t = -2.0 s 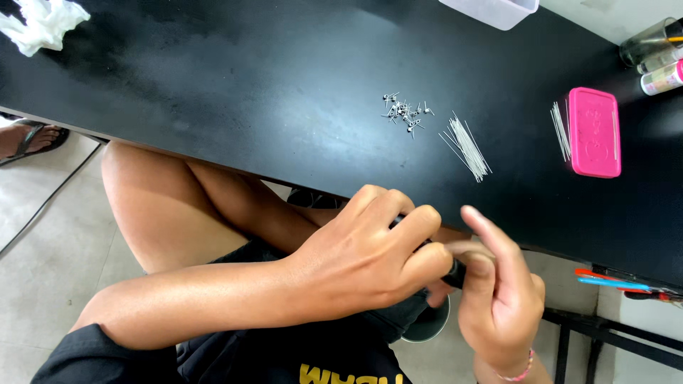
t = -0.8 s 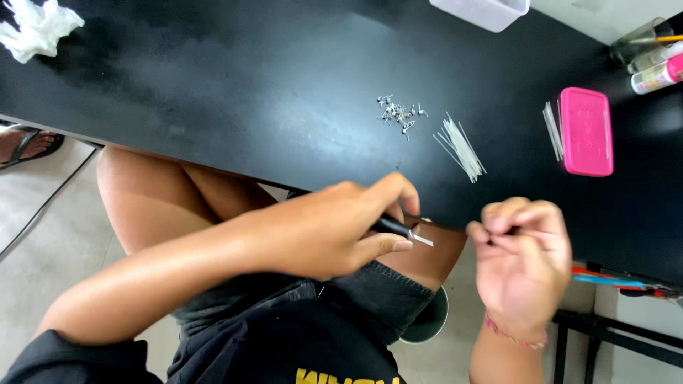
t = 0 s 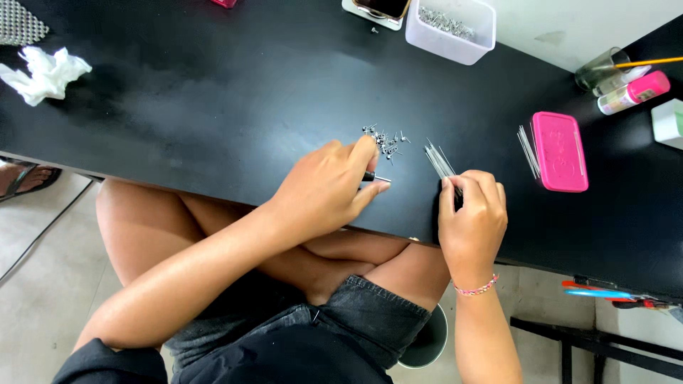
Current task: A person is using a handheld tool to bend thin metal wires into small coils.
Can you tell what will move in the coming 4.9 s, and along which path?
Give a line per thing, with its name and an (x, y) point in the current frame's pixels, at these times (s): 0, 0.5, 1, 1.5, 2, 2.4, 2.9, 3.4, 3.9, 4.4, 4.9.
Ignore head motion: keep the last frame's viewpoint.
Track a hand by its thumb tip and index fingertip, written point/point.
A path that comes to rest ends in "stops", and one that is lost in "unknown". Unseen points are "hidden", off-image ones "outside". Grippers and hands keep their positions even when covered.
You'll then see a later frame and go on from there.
black-handled coiling tool with metal rod: (369, 177) (394, 161) (413, 261) (410, 288) (414, 292) (404, 252) (399, 254) (401, 257) (398, 240) (411, 260) (398, 257)
black winding cap: (458, 196) (453, 240) (463, 288) (450, 311) (454, 281) (458, 260) (442, 267) (432, 273) (432, 261) (436, 272) (441, 284)
thin metal wire: hidden (415, 209) (425, 249) (438, 300) (419, 302) (435, 222) (426, 225) (423, 242) (412, 286) (447, 236) hidden
left hand: (384, 187)/(366, 167) (410, 197)/(415, 177) (395, 245)/(394, 242) (398, 264)/(397, 264) (408, 293)/(439, 303) (405, 257)/(430, 250) (403, 263)/(418, 250) (407, 262)/(418, 251) (403, 230)/(401, 246) (406, 248)/(419, 247) (405, 247)/(401, 266)
right hand: (450, 180)/(451, 183) (422, 214)/(422, 224) (494, 276)/(487, 275) (468, 317)/(460, 303) (460, 317)/(455, 308) (464, 264)/(457, 244) (455, 266)/(446, 263) (445, 248)/(445, 272) (438, 280)/(430, 240) (422, 277)/(439, 273) (447, 293)/(433, 247)

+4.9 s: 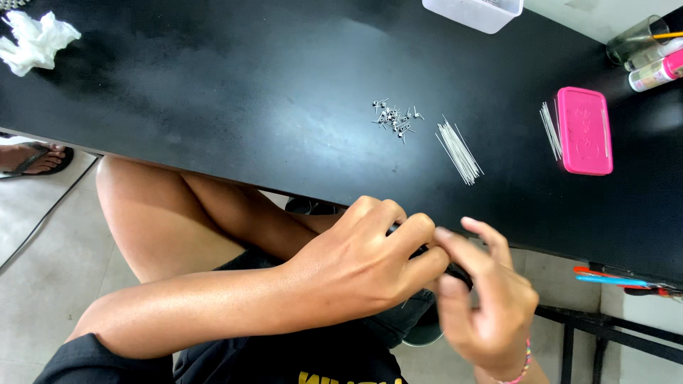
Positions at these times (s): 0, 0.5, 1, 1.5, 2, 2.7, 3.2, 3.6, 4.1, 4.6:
black-handled coiling tool with metal rod: (411, 245) (408, 240) (408, 248) (408, 246) (412, 257) (408, 242) (407, 249) (413, 245) (402, 232) (383, 136)
black winding cap: (456, 274) (440, 268) (446, 285) (450, 271) (448, 287) (446, 269) (446, 284) (465, 281) (507, 226) (479, 174)
left hand: (419, 235)/(414, 254) (434, 246)/(407, 251) (421, 239)/(410, 259) (424, 240)/(419, 248) (425, 247)/(430, 251) (422, 234)/(417, 244) (421, 242)/(415, 257) (444, 266)/(449, 250) (408, 246)/(417, 210) (402, 151)/(373, 121)
right hand: (463, 284)/(448, 234) (435, 275)/(453, 262) (475, 262)/(447, 239) (452, 286)/(455, 235) (472, 262)/(449, 227) (437, 286)/(454, 249) (476, 261)/(451, 236) (482, 246)/(422, 222) (513, 231)/(521, 210) (470, 162)/(472, 164)

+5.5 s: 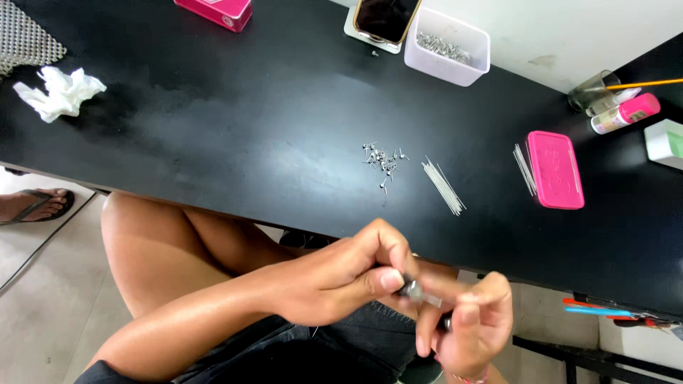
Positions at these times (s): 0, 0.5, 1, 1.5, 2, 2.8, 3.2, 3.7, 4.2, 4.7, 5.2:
black-handled coiling tool with metal rod: (411, 289) (412, 307) (408, 274) (402, 276) (412, 280) (399, 268) (396, 270) (393, 272) (396, 274) (397, 283) (395, 278)
black winding cap: (446, 322) (448, 336) (451, 310) (454, 288) (438, 285) (435, 288) (431, 286) (443, 304) (429, 298) (437, 315) (434, 304)
thin metal wire: hidden (437, 316) (435, 284) (432, 249) (423, 236) hidden hidden hidden (422, 303) hidden hidden
left hand: (394, 275)/(397, 270) (398, 291)/(395, 285) (405, 292)/(431, 291) (408, 288)/(423, 275) (417, 290)/(431, 269) (403, 257)/(407, 266) (403, 260)/(411, 260) (409, 269)/(403, 283) (396, 256)/(390, 284) (435, 303)/(402, 288) (413, 277)/(401, 283)
right hand: (471, 304)/(467, 305) (466, 332)/(460, 327) (470, 290)/(468, 303) (461, 293)/(462, 282) (426, 292)/(450, 270) (429, 293)/(442, 285) (418, 295)/(441, 280) (450, 312)/(431, 269) (420, 307)/(435, 298) (460, 301)/(434, 271) (435, 324)/(425, 264)

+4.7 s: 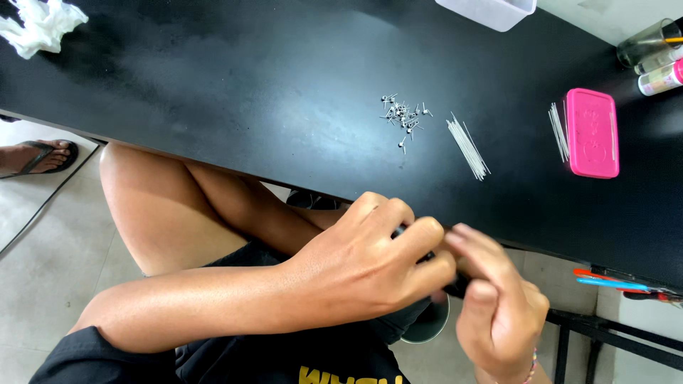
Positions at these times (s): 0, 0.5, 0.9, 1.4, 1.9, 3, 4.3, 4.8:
black-handled coiling tool with metal rod: (418, 252) (415, 246) (400, 229) (410, 252) (393, 221) (415, 238) (430, 181) (444, 281)
black winding cap: (457, 286) (454, 274) (448, 282) (442, 287) (449, 266) (500, 254) hidden hidden
thin metal wire: hidden hidden hidden hidden hidden hidden (463, 211) (460, 292)
left hand: (462, 276)/(423, 257) (436, 246)/(422, 252) (423, 237)/(409, 261) (437, 256)/(416, 258) (439, 242)/(417, 246) (424, 257)/(441, 196) (426, 192)/(439, 169) (432, 255)/(429, 248)
right hand: (486, 273)/(455, 239) (456, 296)/(446, 231) (473, 257)/(472, 220) (457, 268)/(429, 213) (446, 266)/(482, 233) (481, 253)/(486, 234) (483, 234)/(483, 227) (494, 301)/(484, 295)

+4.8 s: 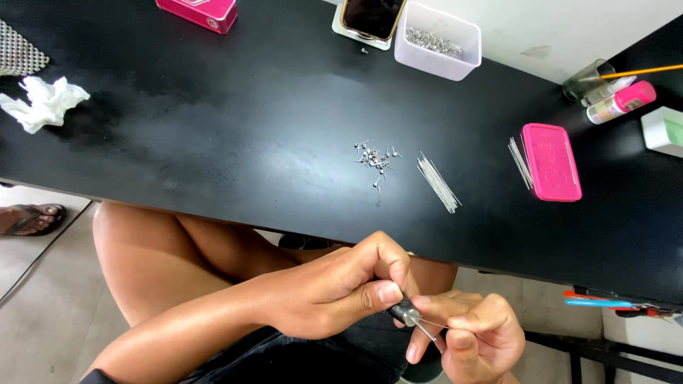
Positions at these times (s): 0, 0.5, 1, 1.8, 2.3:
black-handled coiling tool with metal rod: (407, 314) (407, 313) (402, 278) (394, 277) (396, 265)
black winding cap: hidden hidden (461, 287) (441, 291) (432, 288)
thin metal wire: (432, 323) (411, 326) (432, 248) (416, 250) (410, 316)
left hand: (393, 291)/(394, 284) (400, 319)/(429, 319) (400, 289)/(425, 270) (421, 304)/(417, 280) (434, 285)/(397, 280)
right hand: (463, 330)/(453, 325) (449, 339)/(447, 332) (471, 294)/(465, 275) (426, 291)/(450, 275) (473, 314)/(402, 268)

